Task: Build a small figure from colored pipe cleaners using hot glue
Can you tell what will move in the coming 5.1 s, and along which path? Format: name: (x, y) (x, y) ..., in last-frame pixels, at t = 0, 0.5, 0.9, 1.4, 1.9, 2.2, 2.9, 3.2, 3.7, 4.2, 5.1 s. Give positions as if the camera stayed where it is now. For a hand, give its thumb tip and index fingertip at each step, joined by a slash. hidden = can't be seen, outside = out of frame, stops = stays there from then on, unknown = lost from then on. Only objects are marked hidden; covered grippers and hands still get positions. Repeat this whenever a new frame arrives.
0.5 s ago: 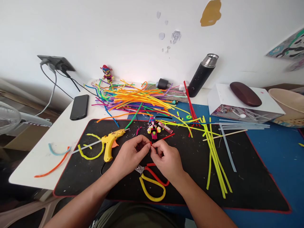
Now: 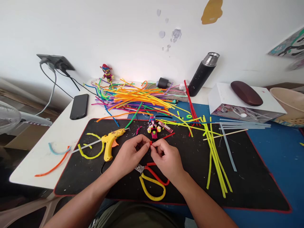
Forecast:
small red pipe cleaner piece: (151, 143) (149, 144) (151, 143) (152, 141) (147, 146) (146, 146) (142, 144) (145, 143) (148, 146) (143, 143) (149, 147)
left hand: (151, 143)/(151, 148) (148, 145)/(148, 148) (145, 143)/(145, 147) (138, 134)/(137, 139) (148, 139)/(146, 143) (146, 138)/(144, 142) (142, 137)/(142, 142) (143, 137)/(142, 140) (146, 143)/(146, 148) (143, 139)/(143, 142) (147, 145)/(150, 143)

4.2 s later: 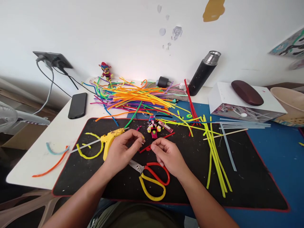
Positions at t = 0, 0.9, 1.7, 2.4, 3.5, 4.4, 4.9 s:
yellow hot glue gun: (110, 137) (110, 137) (110, 137) (110, 137) (109, 139) (85, 128) (104, 127)
small red pipe cleaner piece: (143, 143) (149, 147) (150, 145) (149, 145) (149, 144) (147, 144) (146, 143)
long green pipe cleaner: (134, 115) (134, 115) (134, 115) (134, 115) (134, 115) (105, 96) (125, 114)
left hand: (143, 139)/(143, 142) (147, 145)/(150, 143) (148, 145)/(147, 149) (148, 144)/(145, 150) (115, 146)/(103, 147) (95, 137)/(88, 131) (110, 139)/(107, 140)

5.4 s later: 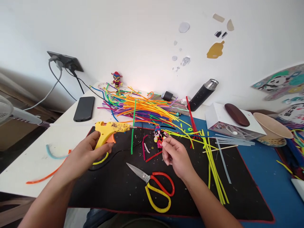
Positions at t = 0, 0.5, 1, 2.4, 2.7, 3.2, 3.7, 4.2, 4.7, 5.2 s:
yellow hot glue gun: (107, 131) (101, 132) (97, 132) (101, 138) (105, 137) (109, 133) (142, 144) (141, 150) (145, 152) (146, 152)
small red pipe cleaner piece: (161, 144) (152, 146) (138, 140) hidden hidden (146, 133) (164, 144) (166, 144) (165, 145) (164, 146)
long green pipe cleaner: (133, 126) (133, 127) (134, 127) (154, 98) (147, 106) (146, 108) stops
left hand: (114, 143)/(102, 147) (114, 141)/(103, 151) (109, 142)/(101, 153) (109, 150)/(103, 163) (113, 150)/(107, 162) (111, 136)/(119, 145) (146, 148)/(140, 168) (143, 155)/(137, 167) (147, 157)/(142, 165) (149, 157)/(143, 164)
right hand: (161, 142)/(163, 148) (155, 144)/(156, 150) (140, 139)/(143, 144) (144, 96)/(147, 101) (132, 115)/(136, 119) (148, 132)/(151, 139) (166, 143)/(168, 151) (169, 144)/(171, 151) (168, 145)/(169, 152) (167, 146)/(169, 152)

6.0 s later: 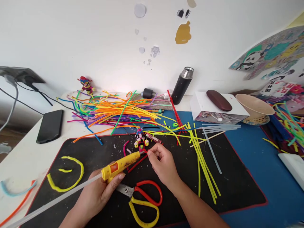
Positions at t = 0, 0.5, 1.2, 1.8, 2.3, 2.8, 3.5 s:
left hand: (123, 172)/(121, 177) (123, 172)/(120, 178) (122, 176)/(120, 177) (120, 176)/(119, 176) (121, 175)/(120, 175) (124, 177)/(120, 180) (119, 179)/(117, 176)

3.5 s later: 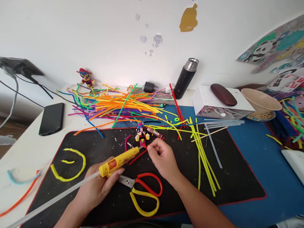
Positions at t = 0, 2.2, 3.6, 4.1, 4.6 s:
yellow hot glue gun: (117, 163) (81, 144) (91, 145) stops
left hand: (120, 171)/(118, 168) (86, 146)/(77, 163) (134, 148)/(136, 149) (136, 151)/(135, 153) (139, 151)/(137, 155)

